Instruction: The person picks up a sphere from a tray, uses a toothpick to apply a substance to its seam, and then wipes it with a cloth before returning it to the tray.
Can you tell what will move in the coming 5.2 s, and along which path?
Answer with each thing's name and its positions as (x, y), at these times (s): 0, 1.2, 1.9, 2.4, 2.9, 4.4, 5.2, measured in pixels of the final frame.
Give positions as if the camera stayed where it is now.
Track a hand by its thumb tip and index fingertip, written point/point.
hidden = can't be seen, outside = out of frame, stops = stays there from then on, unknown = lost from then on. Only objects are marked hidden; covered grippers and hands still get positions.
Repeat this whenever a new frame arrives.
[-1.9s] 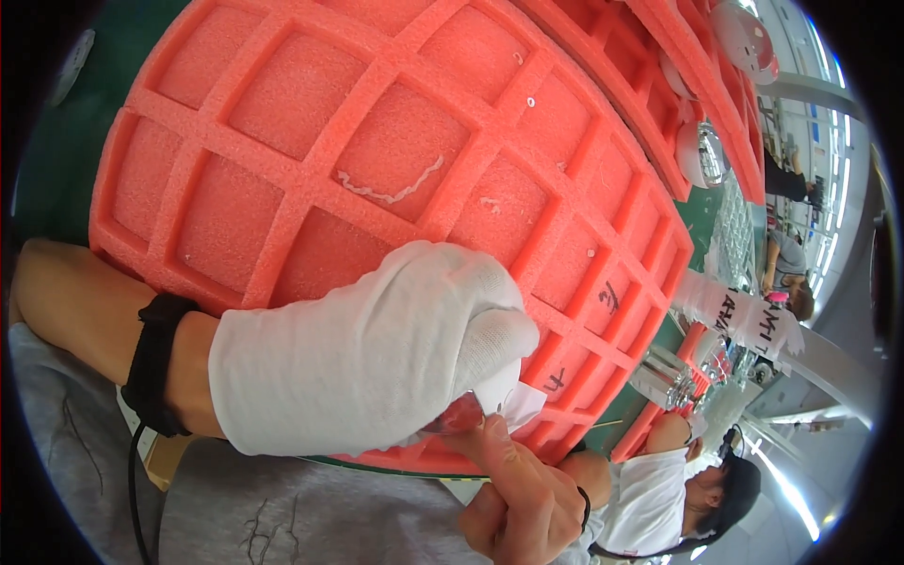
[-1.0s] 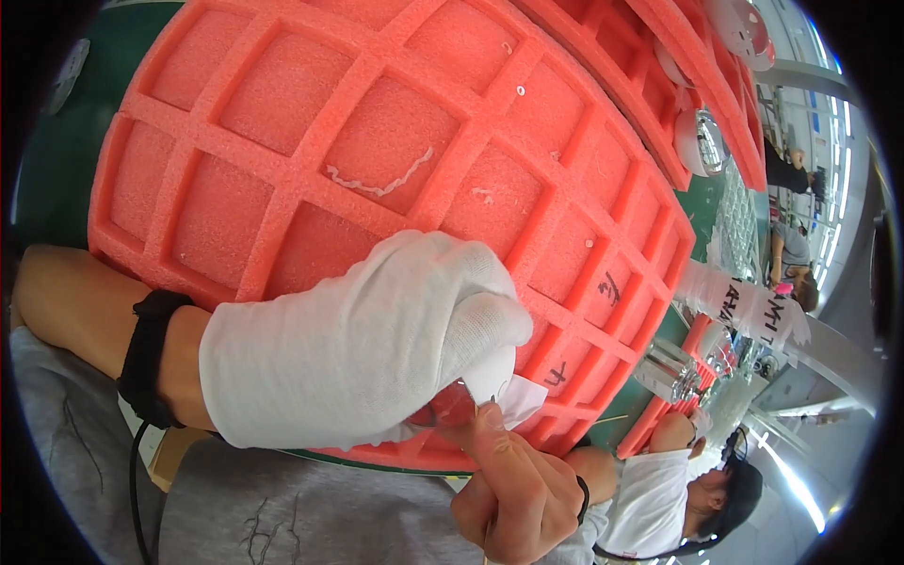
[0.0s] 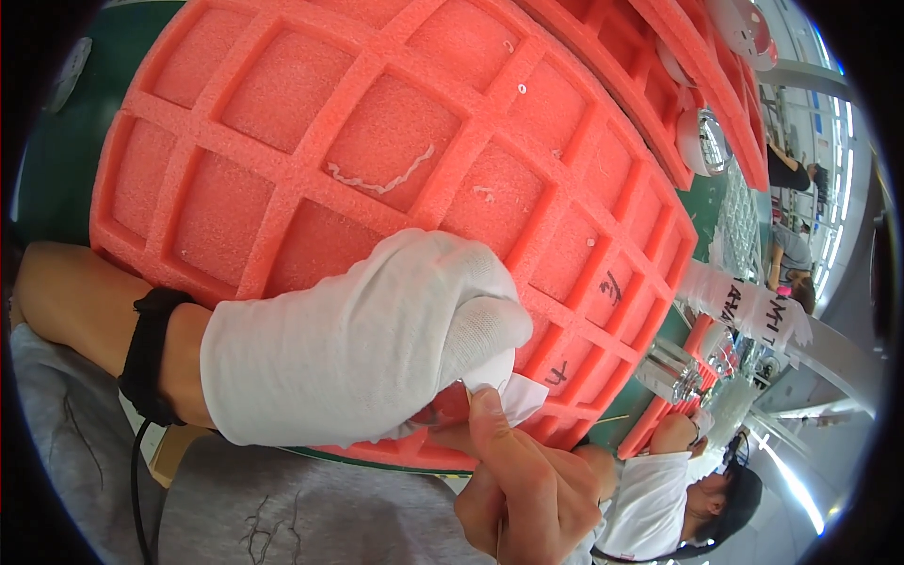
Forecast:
red and white sphere: (466, 374) (423, 371) (417, 377) (423, 370) (418, 373) (423, 366) (423, 365)
thin wooden stick: (472, 398) (469, 398) (446, 394) (457, 386) (448, 389) (458, 385) (462, 385)
left hand: (414, 394)/(506, 358) (419, 399)/(485, 373) (414, 391)/(495, 358) (425, 391)/(506, 351) stops
right hand: (509, 425)/(494, 393) (490, 422)/(486, 401) (485, 424)/(480, 408) (490, 423)/(484, 406) (481, 427)/(478, 408) (484, 422)/(487, 411) (490, 409)/(486, 403)

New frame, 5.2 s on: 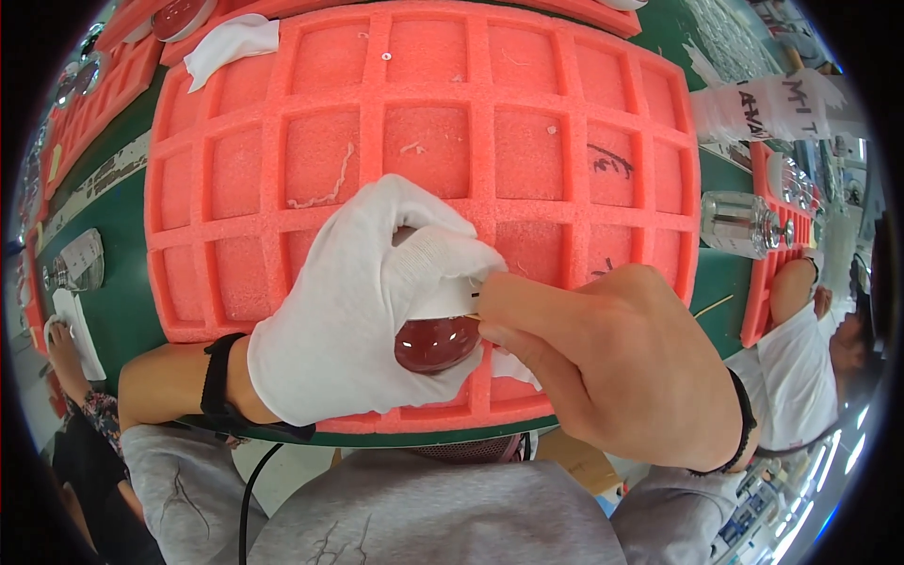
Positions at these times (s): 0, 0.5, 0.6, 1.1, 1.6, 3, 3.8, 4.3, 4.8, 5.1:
thin wooden stick: (473, 318) (462, 316) (473, 315) (483, 319) (457, 319) (468, 317) (477, 315) (466, 321) (507, 323) (495, 315)
left hand: (458, 346)/(489, 269) (458, 346)/(483, 271) (462, 346)/(486, 271) (472, 341)/(492, 276) (466, 343)/(482, 269) (444, 333)/(489, 270) (450, 329)/(486, 251) (430, 342)/(464, 279) (436, 344)/(467, 267) (434, 336)/(479, 250)
right hand: (514, 332)/(505, 327) (503, 347)/(492, 327) (512, 350)/(499, 329) (515, 345)/(511, 331) (488, 336)/(503, 330) (504, 331)/(501, 325) (504, 330)/(499, 331) (493, 339)/(487, 336) (525, 334)/(515, 327) (519, 331)/(512, 315)

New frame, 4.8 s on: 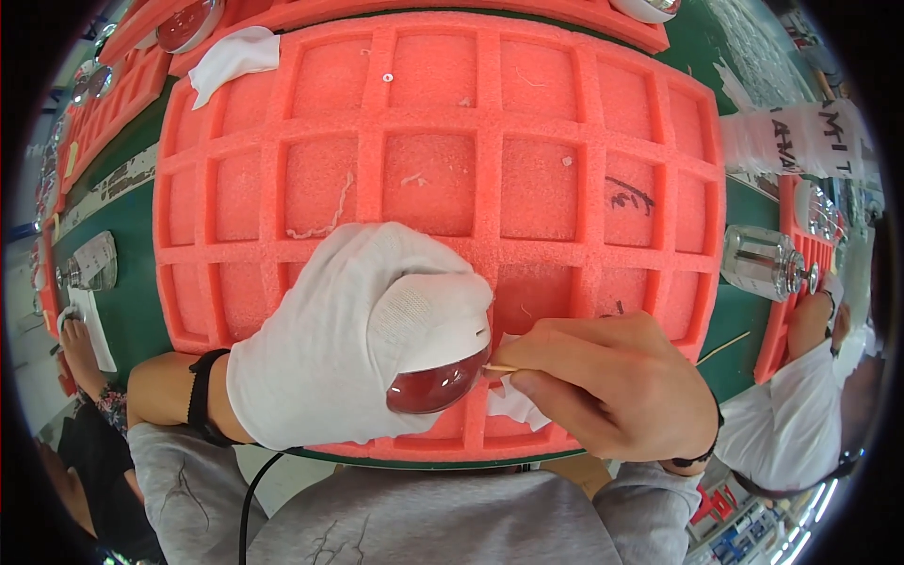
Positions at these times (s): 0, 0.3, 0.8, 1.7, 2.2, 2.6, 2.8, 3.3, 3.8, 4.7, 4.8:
thin wooden stick: (501, 369) (489, 360) (483, 364) (474, 363) (467, 369) (451, 374) (470, 367) (470, 367) (459, 368) (515, 330) (522, 326)
left hand: (432, 378)/(464, 309) (430, 370)/(475, 295) (439, 370)/(497, 297) (442, 377)/(473, 318) (445, 370)/(480, 309) (437, 375)/(472, 313) (432, 383)/(461, 328) (445, 373)/(469, 321) (454, 363)/(453, 320) (428, 372)/(477, 310) (430, 372)/(480, 310)
right hand: (518, 382)/(509, 374) (514, 377)/(507, 361) (517, 380)/(512, 348) (493, 378)/(498, 356) (487, 381)/(497, 366) (482, 379)/(486, 364) (496, 376)/(496, 366) (490, 377)/(499, 367) (474, 384)/(489, 373) (554, 323)/(511, 326) (552, 331)/(514, 327)

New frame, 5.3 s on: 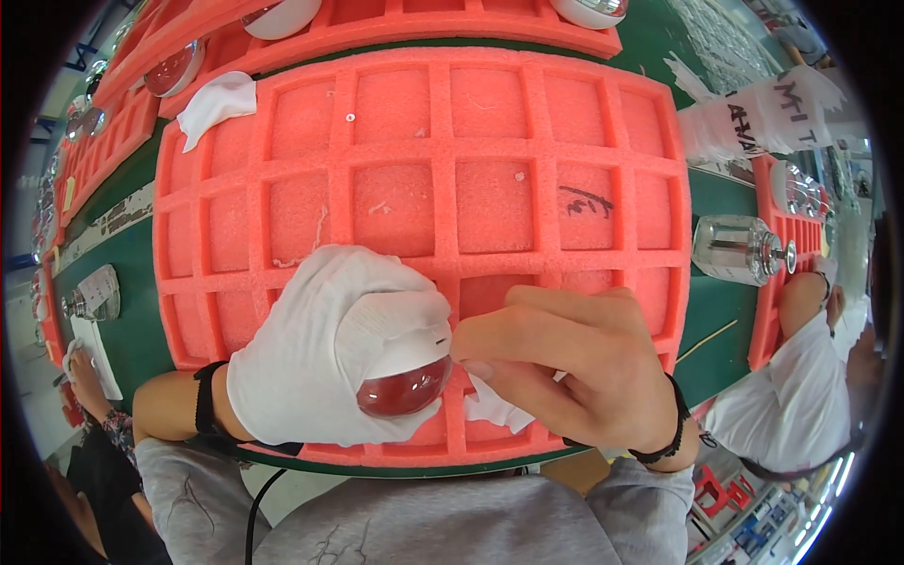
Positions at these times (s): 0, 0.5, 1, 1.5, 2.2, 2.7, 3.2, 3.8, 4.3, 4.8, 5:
red and white sphere: (400, 357) (403, 357) (417, 363) (425, 369) (410, 372) stops
thin wooden stick: (531, 309) (580, 285) (800, 329) (561, 406) (546, 396) (538, 407) (516, 421) (546, 404) (533, 397) (529, 418) (528, 408)
left hand: (419, 382)/(450, 326) (427, 409)/(445, 315) (432, 418)/(452, 312) (421, 420)/(460, 329) (427, 415)/(447, 326) (425, 416)/(447, 326) (431, 409)/(449, 344) stops
right hand: (500, 358)/(477, 345) (551, 297)/(516, 283) (765, 283)/(652, 290) (532, 393)/(487, 376) (499, 393)/(468, 364) (487, 382)/(452, 365) (470, 396)/(444, 374) (495, 382)/(449, 365) (470, 375)/(443, 376) (453, 376)/(441, 380) (458, 382)/(445, 378)

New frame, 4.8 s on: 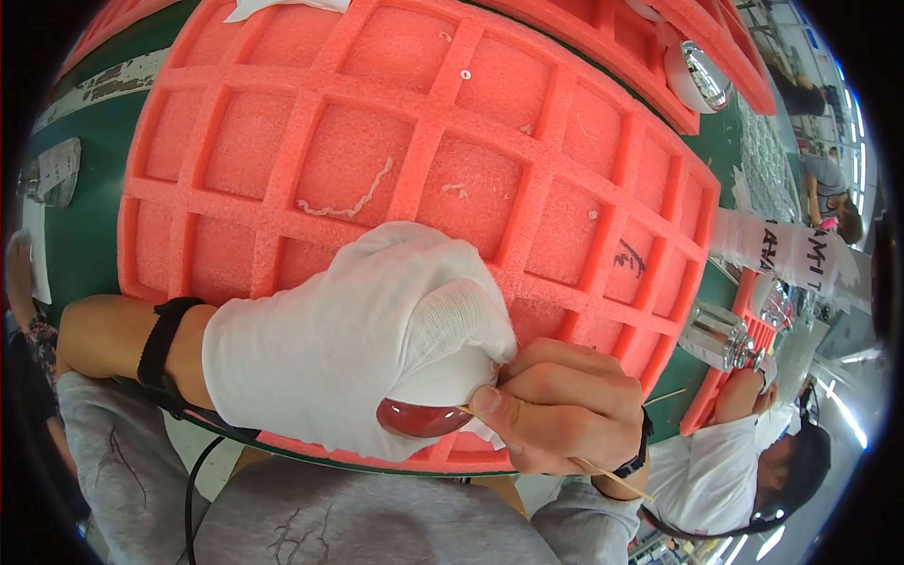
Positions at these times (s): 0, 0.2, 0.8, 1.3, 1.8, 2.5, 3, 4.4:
left hand: (431, 412)/(493, 362) (430, 412)/(490, 359) (428, 410)/(488, 362) (434, 415)/(475, 377) (436, 412)/(475, 369) (437, 412)/(483, 363) (430, 417)/(484, 365) (451, 400)/(451, 377)
right hand: (479, 394)/(482, 401) (486, 402)/(485, 400) (484, 396)/(482, 403) (500, 423)/(492, 402) (471, 406)/(475, 401) (476, 403)/(481, 399) (486, 403)/(482, 392) (485, 409)/(487, 395)

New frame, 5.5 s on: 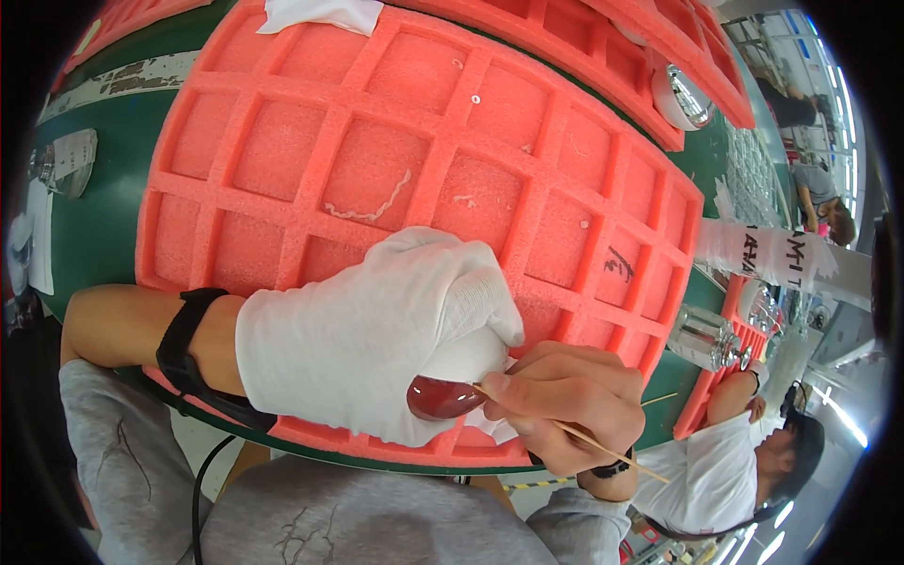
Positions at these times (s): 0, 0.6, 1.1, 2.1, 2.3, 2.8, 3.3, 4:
thin wooden stick: (569, 431) (574, 432) (557, 448) (574, 430) (562, 449) (568, 439) (574, 435) (577, 431)
left hand: (451, 396)/(465, 372) (463, 394)/(486, 364) (455, 392)/(511, 357) (462, 392)/(481, 361) (462, 391)/(478, 358) (465, 389)/(459, 363) (485, 389)/(477, 356) (461, 392)/(466, 361)

